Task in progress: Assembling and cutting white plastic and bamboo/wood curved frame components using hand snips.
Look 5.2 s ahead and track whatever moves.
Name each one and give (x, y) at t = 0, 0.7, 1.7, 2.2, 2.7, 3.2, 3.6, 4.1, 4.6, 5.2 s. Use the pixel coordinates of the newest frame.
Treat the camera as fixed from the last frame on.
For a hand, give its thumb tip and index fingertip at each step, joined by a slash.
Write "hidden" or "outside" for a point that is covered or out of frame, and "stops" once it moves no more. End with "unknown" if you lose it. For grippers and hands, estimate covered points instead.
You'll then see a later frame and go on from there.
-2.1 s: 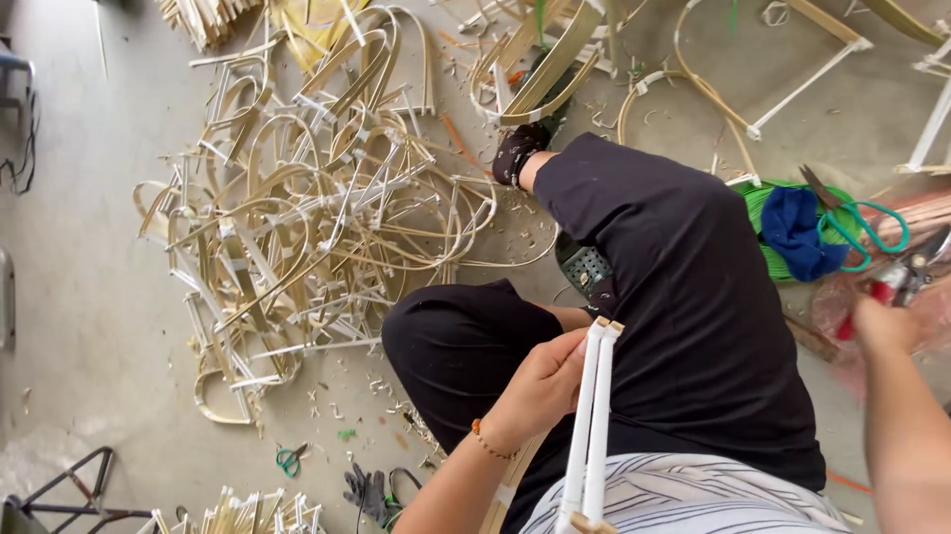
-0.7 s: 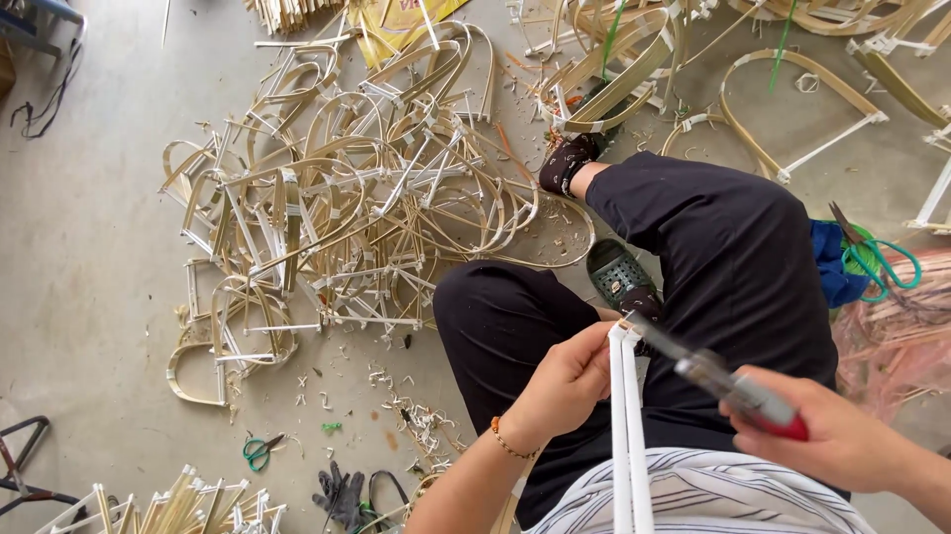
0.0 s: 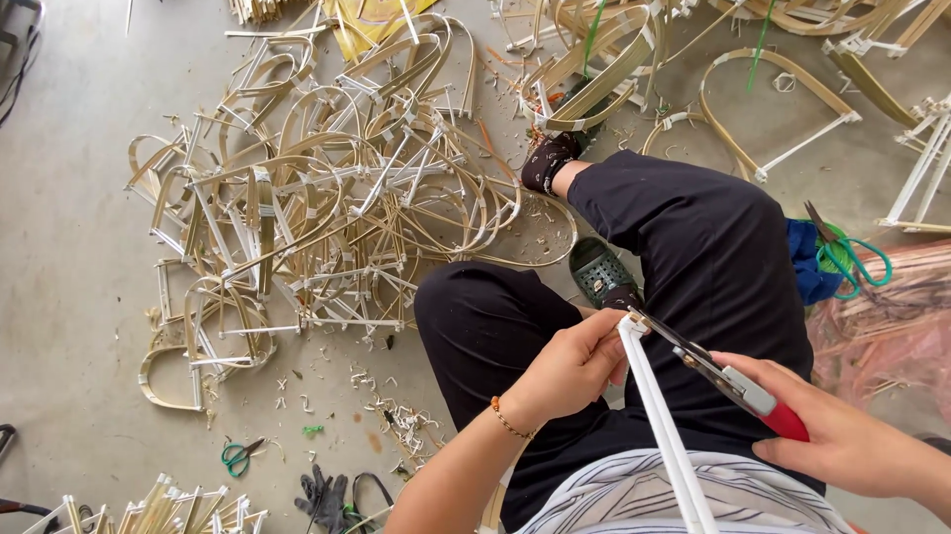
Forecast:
red-handled pruning snips: (728, 381) (728, 374) (770, 260) hidden hidden hidden hidden hidden hidden (814, 264)
U-shaped bamboo frame with white crossbars: (773, 110) (773, 110) (773, 110) (798, 100) (763, 157) (673, 260) (545, 363) (599, 316) (601, 355) (701, 365)
left hand: (625, 339)/(642, 333) (644, 331)/(660, 336) (466, 269)/(446, 247) (476, 279)/(463, 269) (584, 244)/(556, 183) (545, 280)/(557, 248) (559, 316)/(573, 295) (559, 327)/(572, 306) (511, 303)/(527, 292) (641, 428)/(611, 358)
right hand: (756, 453)/(716, 358) (754, 432)/(718, 344) (772, 288)/(820, 242) (739, 191)/(750, 172) (871, 217)/(846, 198) (762, 368)/(734, 276) (683, 409)/(673, 374) (693, 403)/(674, 353) (704, 428)/(681, 384) (727, 347)/(703, 341)

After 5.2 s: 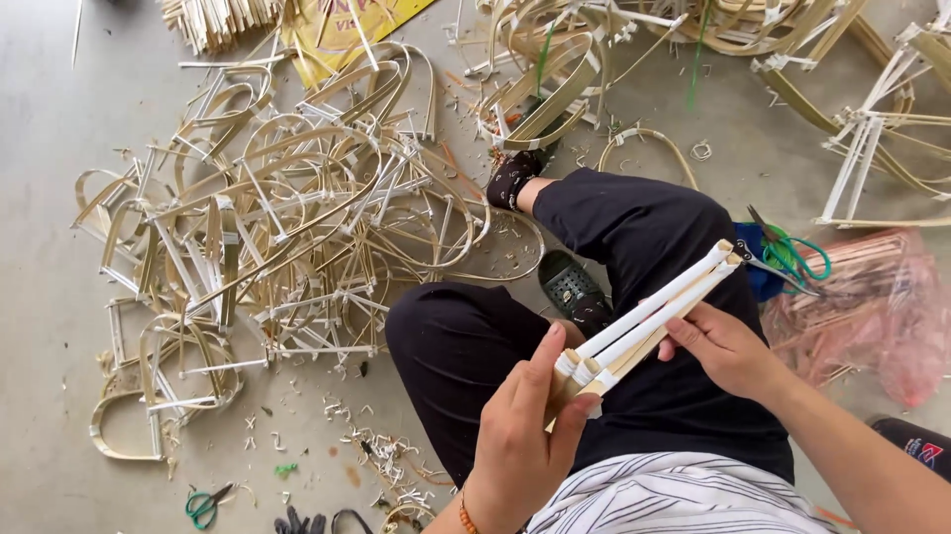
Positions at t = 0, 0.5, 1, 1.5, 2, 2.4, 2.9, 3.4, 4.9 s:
red-handled pruning snips: (743, 254) (743, 254) (743, 254) (743, 254) (743, 254) (743, 254) (743, 254) (715, 262) (683, 363)
U-shaped bamboo frame with white crossbars: (642, 329) (660, 322) (687, 375) (584, 395) (580, 388) (569, 392) (619, 344) (530, 332) (618, 418)
left hand: (591, 392)/(556, 327) (619, 396)/(610, 321) (660, 317)/(670, 295) (639, 393)/(647, 362) (656, 431)/(648, 407) (660, 442)/(657, 416) (660, 403)/(666, 364) (458, 256)/(453, 219) (614, 339)/(627, 333)
right hand: (673, 324)/(651, 321) (661, 306)/(642, 283) (665, 300)/(641, 272) (660, 365)/(689, 395) (696, 423)/(721, 464) (690, 439)/(698, 468) (704, 374)/(696, 398) (719, 302)/(774, 252) (701, 416)/(665, 345)

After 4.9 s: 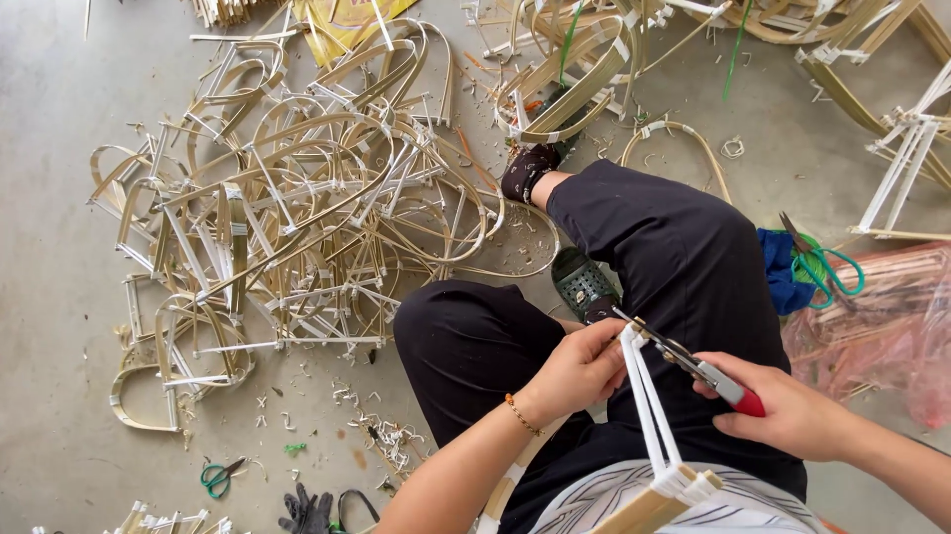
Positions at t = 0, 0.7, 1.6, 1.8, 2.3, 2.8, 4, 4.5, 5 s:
red-handled pruning snips: (701, 371) (704, 317) (696, 322) (669, 361) (737, 300) (699, 372) (802, 256) hidden hidden
U-shaped bamboo frame with white crossbars: (632, 438) (564, 373) (618, 453) (624, 459) (607, 459) (636, 449) (423, 336) hidden hidden
left hand: (630, 346)/(645, 339) (481, 269)/(484, 243) (585, 345)/(601, 343) (597, 359)/(609, 360) (594, 359)/(605, 361) (602, 346)/(620, 334) (357, 284)/(360, 273) (475, 214)/(465, 194) (535, 147)/(525, 139)
right hand: (715, 427)/(683, 351) (699, 390)/(677, 339) (701, 383)/(696, 348) (683, 419)/(676, 395) (707, 379)/(703, 346) (729, 440)/(683, 344) (779, 327)/(764, 271) unknown

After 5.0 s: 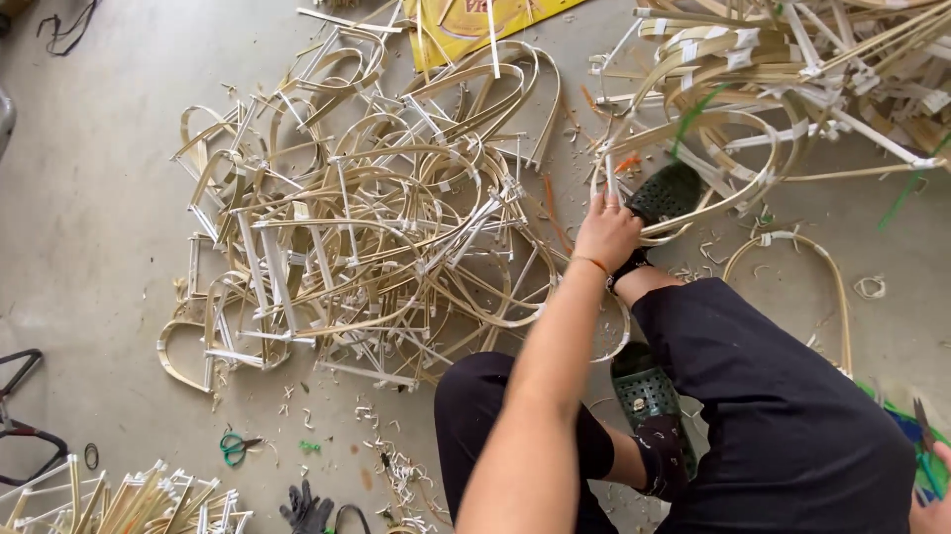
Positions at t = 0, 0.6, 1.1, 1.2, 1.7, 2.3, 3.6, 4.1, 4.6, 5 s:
U-shaped bamboo frame with white crossbars: (687, 171) (768, 379) (755, 480) (717, 496) (620, 503) outside outside outside outside outside
U-shaped bamboo frame with white crossbars: hidden (579, 307) (582, 335) (582, 317) stops
small U-shaped bamboo frame with white crossbar: hidden (629, 235) (620, 218) stops
left hand: (636, 237)/(627, 224) (654, 369)/(657, 388) (545, 486)/(573, 520) (559, 495)/(571, 489) (545, 466)/(550, 441) (542, 442)/(552, 445) outside (652, 458)/(665, 453) outside outside
right hand: (899, 464)/(933, 452) (782, 485)/(765, 464) outside/(797, 518) (795, 528)/(782, 527) outside/(690, 485) outside outside/(813, 488) (712, 477)/(693, 452) outside outside

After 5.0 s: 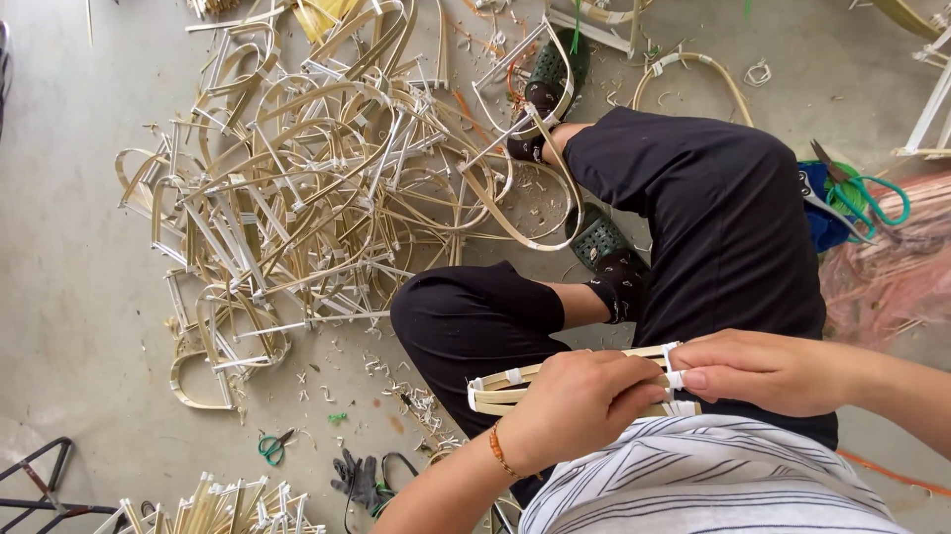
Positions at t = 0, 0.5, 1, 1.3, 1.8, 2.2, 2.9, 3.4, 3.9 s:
red-handled pruning snips: (804, 185) (804, 185) (786, 199) (811, 196) (734, 335) (730, 343) (718, 330) (888, 220) hidden
U-shaped bamboo frame with white crossbars: (580, 383) (593, 354) (558, 339) (540, 358) (599, 400) (627, 402) (616, 390) hidden hidden
U-shaped bamboo frame with white crossbars: (520, 190) (520, 190) (520, 190) (520, 190) (520, 190) (520, 190) (520, 190) (520, 190) (534, 224)
left hand: (662, 398)/(657, 388) (653, 354)/(648, 332) (537, 243)/(547, 215) (591, 273)/(609, 263) (619, 299)/(630, 267) (630, 309)/(646, 296) (652, 302)/(671, 296) (232, 287)/(214, 287) (600, 255)/(586, 243)
right hand: (686, 379)/(670, 392) (711, 300)/(707, 310) (787, 239)/(846, 200) (816, 230)/(842, 212) (772, 410)/(735, 320) (760, 415)/(723, 311) (750, 371)/(726, 318) (840, 274)/(863, 241) (838, 224)/(848, 221)

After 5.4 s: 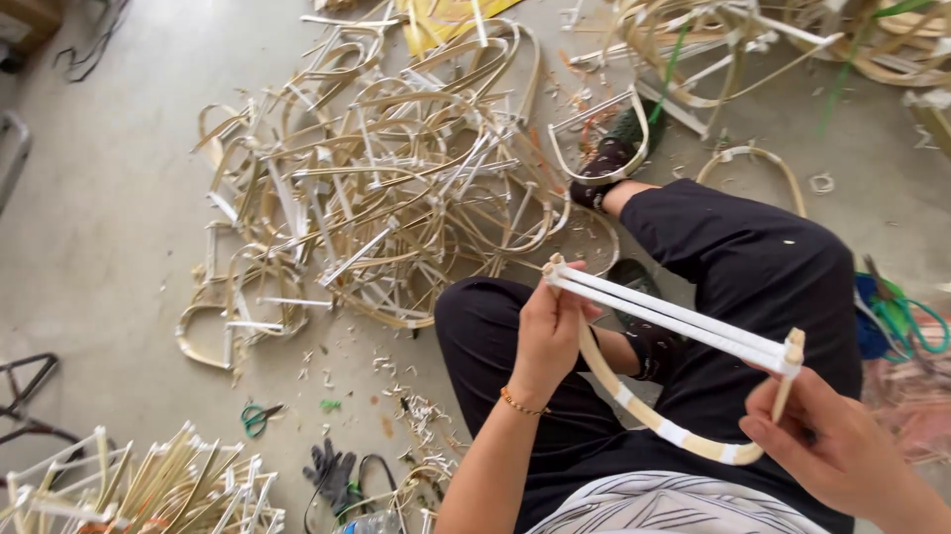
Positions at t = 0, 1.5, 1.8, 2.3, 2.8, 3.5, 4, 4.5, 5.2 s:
red-handled pruning snips: hidden (863, 276) (863, 276) (817, 278) (841, 338) (773, 385) (749, 317) (672, 282) (779, 339)
U-shaped bamboo frame with white crossbars: (672, 363) (665, 368) (712, 345) (684, 277) (708, 346) (729, 398) (609, 344) (633, 414) (677, 407)
left hand: (573, 284)/(583, 265) (724, 411)/(716, 402) (721, 392)/(716, 375) (578, 219)/(583, 188) (682, 308)/(704, 273) (697, 331)/(717, 321) (552, 252)/(557, 220) (632, 354)/(644, 345) (651, 337)/(648, 345)
right hand: (755, 423)/(763, 390) (742, 417)/(704, 407) (728, 391)/(716, 413) (801, 322)/(872, 298) (831, 403)/(816, 356) (778, 458)/(765, 358) (711, 380)/(698, 327) (666, 355)/(649, 297) (740, 434)/(726, 393)

